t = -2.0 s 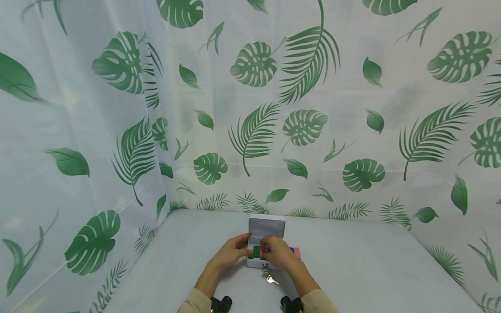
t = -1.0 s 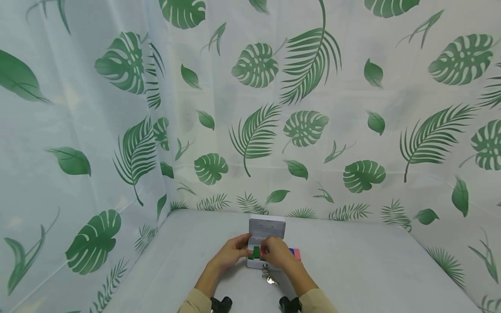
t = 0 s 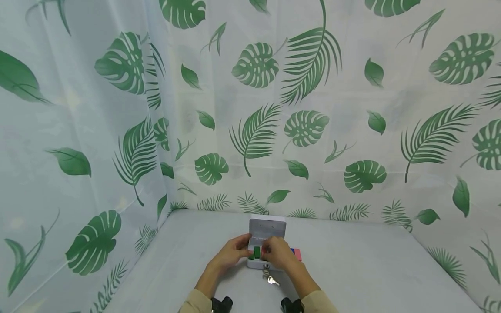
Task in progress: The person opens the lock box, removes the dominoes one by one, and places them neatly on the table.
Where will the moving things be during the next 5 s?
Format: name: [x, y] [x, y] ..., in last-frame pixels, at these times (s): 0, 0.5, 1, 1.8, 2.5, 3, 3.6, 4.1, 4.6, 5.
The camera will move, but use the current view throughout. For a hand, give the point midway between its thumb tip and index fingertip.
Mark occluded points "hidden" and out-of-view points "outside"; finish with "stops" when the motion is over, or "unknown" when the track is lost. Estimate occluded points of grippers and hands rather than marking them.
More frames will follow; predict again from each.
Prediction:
pink domino: [263, 251] [265, 249] [267, 247] [274, 244] [280, 242] [283, 242] [286, 242] [289, 242] [293, 243] [294, 243]
right hand: [271, 255] [271, 251] [273, 250] [280, 247] [286, 245] [288, 244] [291, 243] [295, 243] [298, 243] [300, 244]

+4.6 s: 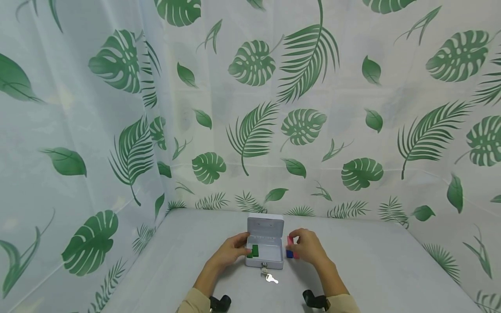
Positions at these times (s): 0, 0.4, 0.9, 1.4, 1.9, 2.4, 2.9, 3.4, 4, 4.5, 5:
pink domino: [290, 241] [292, 241] [295, 242] [297, 244] [298, 245] [299, 247] [300, 249] stops
right hand: [296, 241] [298, 242] [301, 242] [303, 244] [304, 246] [305, 247] [307, 248] stops

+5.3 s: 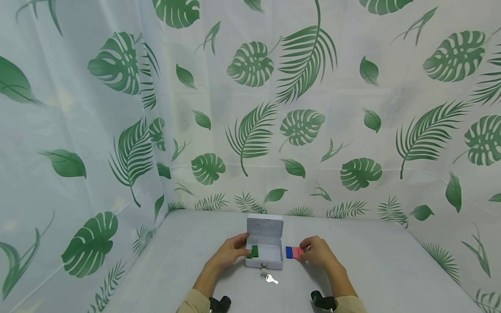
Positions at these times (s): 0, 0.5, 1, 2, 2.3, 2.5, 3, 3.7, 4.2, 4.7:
right hand: [306, 252] [306, 252] [306, 252] [301, 240] [298, 238] [295, 237] [292, 237] [287, 238] [283, 239] [277, 241]

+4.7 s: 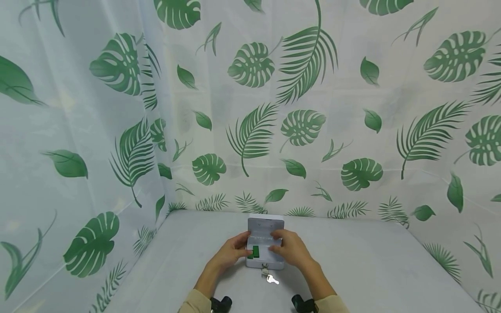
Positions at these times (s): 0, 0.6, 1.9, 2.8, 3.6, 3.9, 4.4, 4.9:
right hand: [278, 241] [273, 244] [266, 243] [264, 245] stops

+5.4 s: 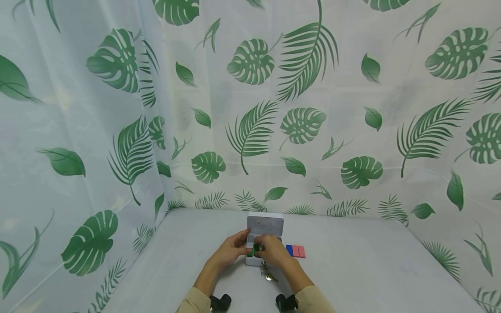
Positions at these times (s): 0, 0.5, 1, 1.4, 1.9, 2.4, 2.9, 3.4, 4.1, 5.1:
green domino: [257, 249] [257, 248] [258, 248] [259, 248] [259, 246] [260, 245] [265, 243] [268, 242] [275, 240] [283, 239]
right hand: [263, 250] [263, 251] [264, 251] [264, 250] [264, 248] [266, 245] [271, 244] [275, 242] [281, 241] [290, 240]

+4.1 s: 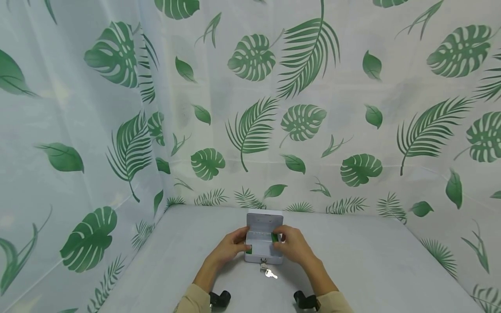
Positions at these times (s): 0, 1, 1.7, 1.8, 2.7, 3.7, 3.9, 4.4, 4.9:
green domino: [275, 237] [283, 237] [288, 236] [290, 236] [295, 238] [301, 241] [302, 241] [304, 243] [305, 244]
right hand: [281, 238] [289, 237] [295, 236] [296, 236] [301, 238] [308, 242] [309, 242] [310, 244] [312, 245]

